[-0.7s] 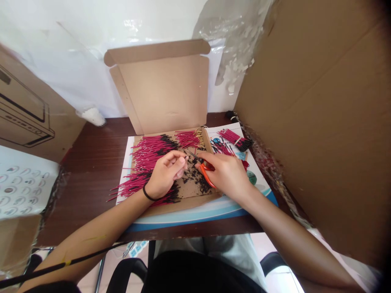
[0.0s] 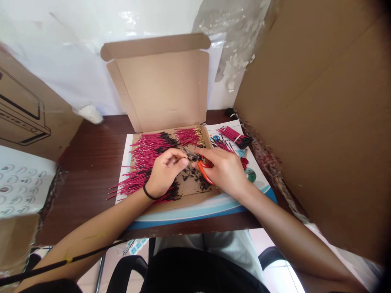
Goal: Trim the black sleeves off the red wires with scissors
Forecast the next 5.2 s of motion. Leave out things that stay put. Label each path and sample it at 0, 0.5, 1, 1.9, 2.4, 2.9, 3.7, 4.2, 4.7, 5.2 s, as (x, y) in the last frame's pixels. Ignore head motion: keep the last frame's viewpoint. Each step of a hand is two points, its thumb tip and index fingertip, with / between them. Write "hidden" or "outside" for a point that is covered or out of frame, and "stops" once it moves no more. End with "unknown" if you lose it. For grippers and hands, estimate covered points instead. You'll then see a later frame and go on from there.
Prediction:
right hand: (194, 163)/(194, 151) (196, 163)/(193, 155) (200, 161)/(193, 156) (202, 160)/(196, 155) (198, 163)/(194, 156) (198, 162)/(195, 158) (199, 161)/(195, 157) (198, 162)/(193, 156) (199, 160)/(195, 154) (198, 162)/(194, 158)

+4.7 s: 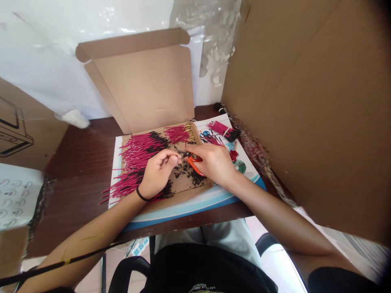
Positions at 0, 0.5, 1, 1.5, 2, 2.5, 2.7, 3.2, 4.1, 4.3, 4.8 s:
left hand: (180, 155)/(179, 159) (181, 156)/(178, 158) (180, 156)/(180, 158) (179, 155)/(181, 157) (178, 155)/(182, 156) (177, 151)/(181, 155) (175, 150)/(180, 154) (175, 149)/(178, 154) (175, 150)/(177, 155) stops

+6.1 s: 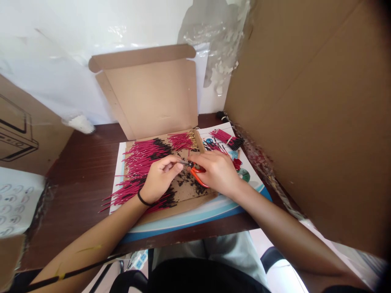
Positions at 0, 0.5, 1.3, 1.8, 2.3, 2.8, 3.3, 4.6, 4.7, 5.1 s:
orange-handled scissors: (194, 168) (195, 168) (193, 172) (210, 150) (209, 151) (202, 159) (202, 159) (197, 167) stops
left hand: (184, 164)/(184, 165) (184, 165)/(185, 167) (179, 164)/(178, 164) (144, 144)/(150, 151) (155, 147)/(154, 154) (161, 157)/(162, 160) (171, 164)/(170, 167) (181, 162)/(182, 163) (182, 163)/(183, 164) (184, 164)/(185, 166)
right hand: (192, 164)/(188, 161) (195, 165)/(189, 161) (184, 171)/(178, 159) (214, 150)/(203, 142) (211, 150)/(207, 144) (206, 158)/(199, 153) (204, 159)/(199, 153) (194, 166)/(187, 154) (193, 166)/(188, 154) (192, 166)/(188, 158)

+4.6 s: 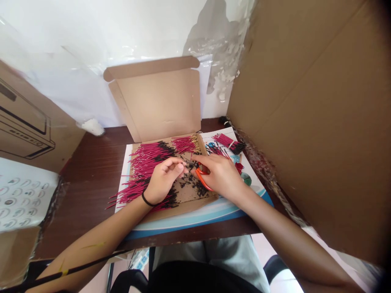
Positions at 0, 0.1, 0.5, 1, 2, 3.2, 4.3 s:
red wire with black sleeve: (182, 164) (183, 165) (183, 166) (183, 167) (175, 155) (181, 166) (181, 163)
left hand: (184, 164)/(184, 166) (184, 165)/(185, 166) (187, 166)/(187, 168) (187, 167)/(185, 170) (178, 157)/(178, 156) (184, 164)/(183, 170) (184, 162)/(182, 164)
right hand: (196, 169)/(190, 156) (195, 169)/(190, 157) (194, 168)/(191, 161) (193, 170)/(191, 166) (197, 167)/(192, 159) (194, 170)/(189, 162) (186, 174)/(189, 162)

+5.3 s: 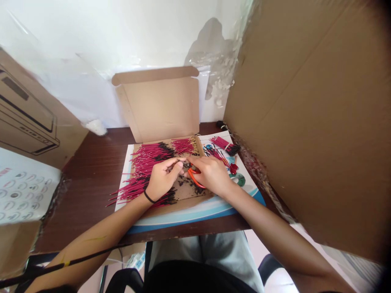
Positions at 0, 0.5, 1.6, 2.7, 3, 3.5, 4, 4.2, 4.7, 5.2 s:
red wire with black sleeve: (180, 161) (176, 159) (171, 158) (172, 158) (172, 159) (182, 167) (182, 168) (181, 168) (179, 169) (179, 166)
left hand: (183, 163)/(185, 163) (179, 160)/(184, 159) (175, 158)/(177, 161) (175, 156)/(173, 162) (175, 157)/(174, 168) (182, 168)/(181, 179) (182, 169)/(182, 179) (182, 169)/(180, 181) (181, 169)/(178, 183) (179, 164)/(178, 177)
right hand: (187, 171)/(185, 157) (192, 168)/(187, 159) (191, 169)/(184, 159) (192, 168)/(186, 157) (194, 167)/(185, 157) (193, 166)/(186, 158) (189, 168)/(182, 164) (189, 169)/(182, 165) (187, 170)/(179, 165) (196, 162)/(189, 155)

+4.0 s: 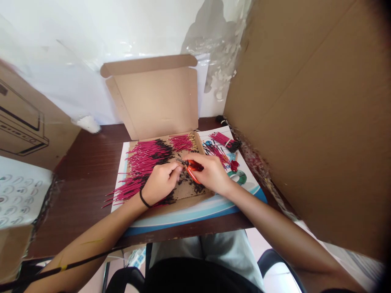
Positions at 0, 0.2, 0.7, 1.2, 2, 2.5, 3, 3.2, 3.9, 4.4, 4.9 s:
left hand: (181, 167)/(180, 178) (180, 167)/(178, 180) (180, 168)/(176, 182) (177, 162)/(176, 176) (182, 171)/(181, 181) (178, 163)/(182, 166) (175, 169)/(181, 171) (175, 171)/(182, 174) (177, 172)/(185, 176) stops
right hand: (188, 166)/(180, 162) (188, 167)/(180, 163) (186, 169)/(177, 164) (195, 160)/(187, 153) (195, 161)/(187, 155) (195, 161)/(186, 154) (194, 166)/(192, 162) (195, 165)/(192, 163) (195, 165)/(194, 167) stops

